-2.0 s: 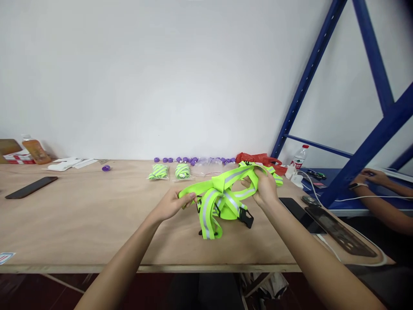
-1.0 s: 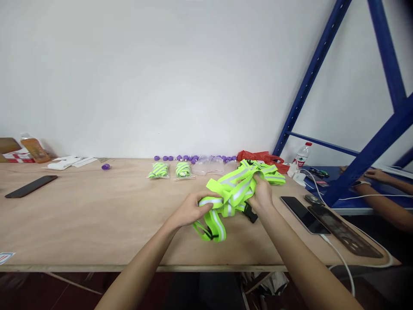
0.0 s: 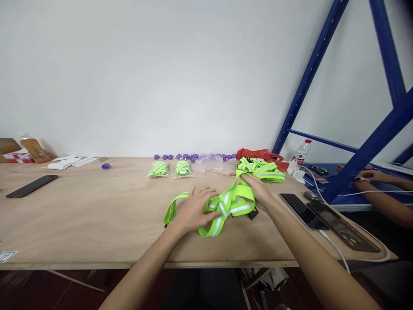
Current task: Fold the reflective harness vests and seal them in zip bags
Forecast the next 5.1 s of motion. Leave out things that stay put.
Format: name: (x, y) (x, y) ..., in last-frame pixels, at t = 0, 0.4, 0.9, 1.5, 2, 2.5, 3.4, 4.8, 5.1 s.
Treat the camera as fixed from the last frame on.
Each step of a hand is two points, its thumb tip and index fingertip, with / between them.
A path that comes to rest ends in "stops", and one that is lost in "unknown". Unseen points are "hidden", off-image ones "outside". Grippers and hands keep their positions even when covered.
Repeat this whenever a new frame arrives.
neon green reflective harness vest: (223, 205) (215, 207) (214, 190) (211, 184) (222, 176) (208, 177) (274, 203) (181, 171) (192, 194)
left hand: (219, 212)/(220, 196) (209, 194)/(211, 197) (202, 154)/(203, 151) (214, 119)/(206, 106) (173, 107)/(167, 97) (166, 138)/(167, 133) (175, 173)/(176, 173) (151, 120)/(148, 121) (193, 157)/(187, 149)
right hand: (238, 173)/(232, 174) (240, 181)/(240, 179) (234, 180)/(231, 178) (211, 192)/(212, 186) (269, 154)/(260, 163) (256, 186)/(254, 165) (309, 132)/(297, 138) (249, 169)/(259, 172) (243, 192)/(250, 194)

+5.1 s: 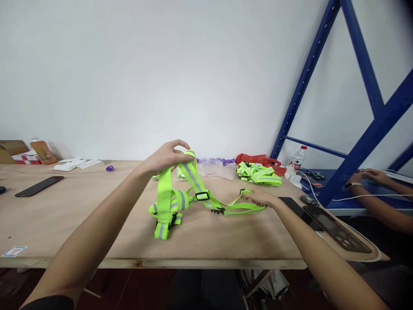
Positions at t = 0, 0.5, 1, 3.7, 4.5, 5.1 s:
neon green reflective harness vest: (194, 194) (197, 200) (207, 178) (198, 209) (200, 205) (197, 201)
left hand: (195, 159)/(190, 152) (216, 163)/(209, 154) (182, 174)/(191, 163) (178, 180)/(178, 180) (199, 195)/(198, 191) (193, 183)/(193, 186)
right hand: (241, 194)/(248, 196) (208, 196)/(213, 199) (248, 165)/(250, 168) (231, 182)/(230, 181) (202, 199)/(200, 191) (207, 187)/(209, 193)

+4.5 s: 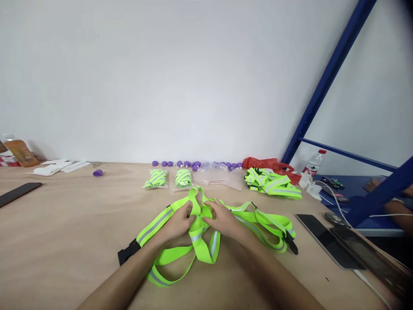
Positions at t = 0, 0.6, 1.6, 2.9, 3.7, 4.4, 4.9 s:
neon green reflective harness vest: (203, 228) (200, 225) (198, 222) (218, 218) (219, 239) (205, 229) (194, 219)
left hand: (201, 215)/(201, 209) (195, 202)/(195, 203) (183, 195)/(184, 196) (199, 218)/(198, 216) (173, 190)/(174, 197) (200, 245)/(193, 241) (144, 211)/(140, 213)
right hand: (205, 218)/(202, 207) (212, 206)/(215, 213) (220, 216)/(222, 223) (237, 188)/(240, 185) (235, 227)/(235, 233) (215, 220)/(210, 213) (224, 206)/(219, 205)

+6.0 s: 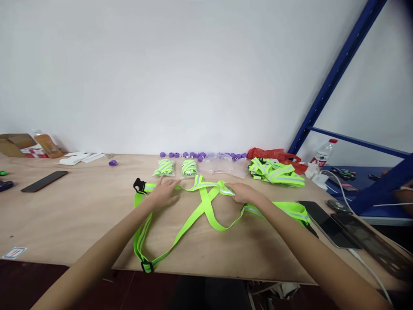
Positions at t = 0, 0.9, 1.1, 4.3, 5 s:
neon green reflective harness vest: (206, 203) (183, 211) (181, 210) (217, 227) (204, 220)
left hand: (177, 195)/(180, 182) (171, 154)/(172, 156) (175, 153)/(170, 153) (170, 202)/(172, 192) (146, 210)/(144, 200)
right hand: (234, 196)/(223, 187) (203, 202)/(204, 188) (202, 202)/(202, 193) (261, 197)/(263, 190) (274, 177)/(277, 176)

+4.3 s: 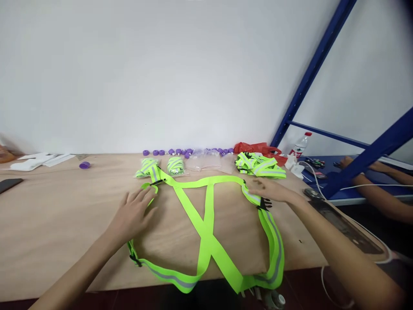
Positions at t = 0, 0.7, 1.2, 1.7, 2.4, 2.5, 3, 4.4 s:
neon green reflective harness vest: (206, 226) (193, 219) (196, 219) (196, 220) (196, 223) (196, 225) (187, 220) (206, 289)
left hand: (155, 205)/(158, 193) (128, 216)/(126, 204) (116, 197)/(103, 193) (116, 185)/(115, 190) (110, 197)/(106, 190) (123, 207)/(123, 200) (165, 257)/(169, 255) (198, 297)/(200, 300)
right hand: (248, 191)/(249, 183) (259, 170)/(262, 169) (265, 181)/(264, 177) (262, 182)/(262, 182) (241, 209)/(237, 207) (229, 217)/(224, 219) (200, 232)/(191, 244) outside/(154, 279)

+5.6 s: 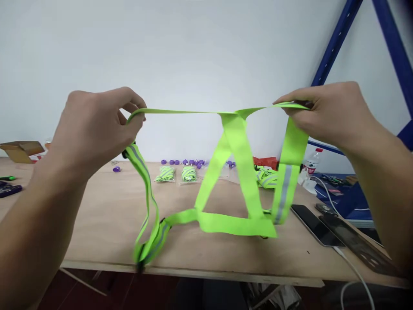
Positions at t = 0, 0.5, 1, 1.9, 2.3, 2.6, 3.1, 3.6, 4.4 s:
neon green reflective harness vest: (229, 177) (216, 185) (213, 207) (212, 201) (215, 202) (218, 200) (211, 196) stops
left hand: (141, 117)/(144, 112) (126, 136)/(129, 124) (183, 155)/(176, 155) (178, 230)/(188, 214) (177, 225)/(185, 214) (181, 208)/(186, 202) (203, 194)/(206, 190) (204, 201)/(209, 192) (211, 209)/(212, 191)

